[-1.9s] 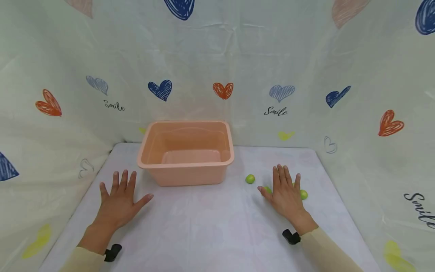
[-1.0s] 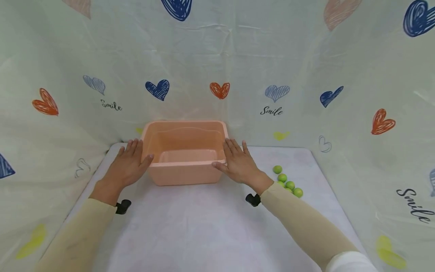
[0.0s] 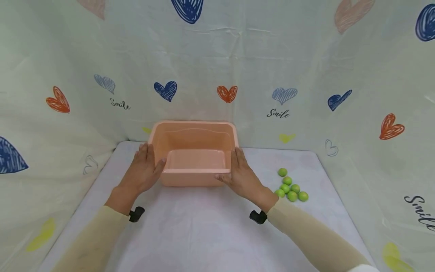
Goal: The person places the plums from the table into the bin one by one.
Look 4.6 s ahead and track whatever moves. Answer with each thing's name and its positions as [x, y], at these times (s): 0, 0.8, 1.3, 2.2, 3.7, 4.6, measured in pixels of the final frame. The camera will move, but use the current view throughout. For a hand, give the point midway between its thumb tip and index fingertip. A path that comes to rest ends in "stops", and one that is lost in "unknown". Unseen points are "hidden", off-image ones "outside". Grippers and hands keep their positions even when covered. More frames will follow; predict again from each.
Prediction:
peach plastic bin: [194, 153] [201, 174] [202, 187] [200, 185] [204, 189] [204, 189]
green plum: hidden hidden hidden hidden [253, 179] [262, 156]
left hand: [153, 152] [157, 175] [154, 191] [157, 179] unknown
right hand: [223, 163] [234, 182] [242, 193] [241, 184] [251, 182] [263, 159]

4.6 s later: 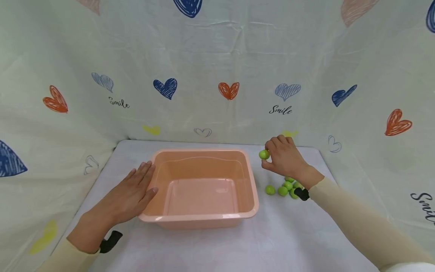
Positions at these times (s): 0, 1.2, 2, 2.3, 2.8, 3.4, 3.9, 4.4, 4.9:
green plum: [264, 154] [197, 172] [190, 191] [191, 191] [192, 191] [191, 191] [218, 206] stops
right hand: [266, 157] [197, 173] [189, 190] [190, 190] [190, 190] [190, 190] [199, 162] [263, 150] [272, 186]

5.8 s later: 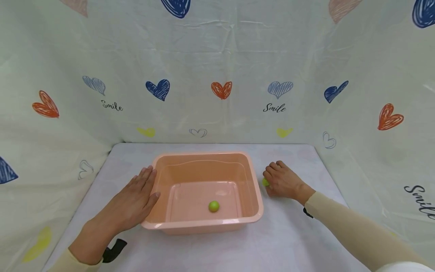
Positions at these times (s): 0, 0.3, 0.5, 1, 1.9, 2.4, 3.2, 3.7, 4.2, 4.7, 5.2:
green plum: [266, 182] [266, 177] [266, 175] [265, 171] [246, 144] [203, 148] [189, 182] [191, 185] [191, 184] [193, 201] [193, 201]
right hand: [267, 183] [268, 178] [267, 177] [267, 173] [248, 146] [204, 147] [187, 182] [189, 184] [189, 183] [189, 182] [202, 142]

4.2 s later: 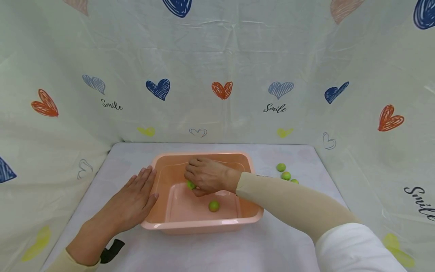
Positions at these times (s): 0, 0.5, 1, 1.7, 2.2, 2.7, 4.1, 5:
green plum: [192, 184] [193, 202] stops
green plum: [302, 190] [302, 190] [302, 190] [302, 190] [302, 190] [303, 190] [305, 177] [282, 157]
right hand: [189, 183] [189, 182] [203, 143] [273, 149] [301, 179] [305, 191] [309, 178] [285, 160]

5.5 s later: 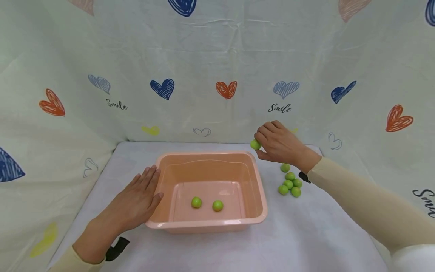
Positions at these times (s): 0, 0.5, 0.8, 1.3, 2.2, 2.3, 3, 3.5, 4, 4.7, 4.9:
green plum: [256, 144] [215, 147] [199, 158] [196, 172] [196, 177] [196, 177] [195, 184] stops
right hand: [259, 145] [217, 146] [201, 156] [196, 172] [196, 178] [196, 178] [196, 176] [213, 151] [257, 145] [291, 179] [294, 188]

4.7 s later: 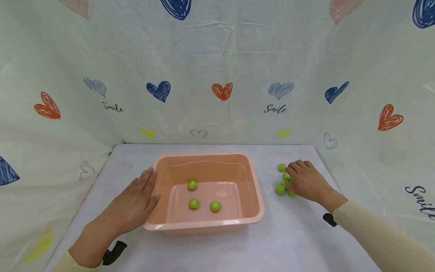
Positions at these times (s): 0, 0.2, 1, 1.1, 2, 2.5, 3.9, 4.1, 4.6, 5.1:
green plum: [292, 192] [292, 192] [293, 191] [293, 191] [283, 177] [272, 165] [195, 162] [191, 168] [187, 179] [185, 183]
right hand: [287, 179] [290, 188] [296, 194] [296, 194] [287, 178] [275, 166] [195, 161] [191, 168] [185, 181] [184, 184]

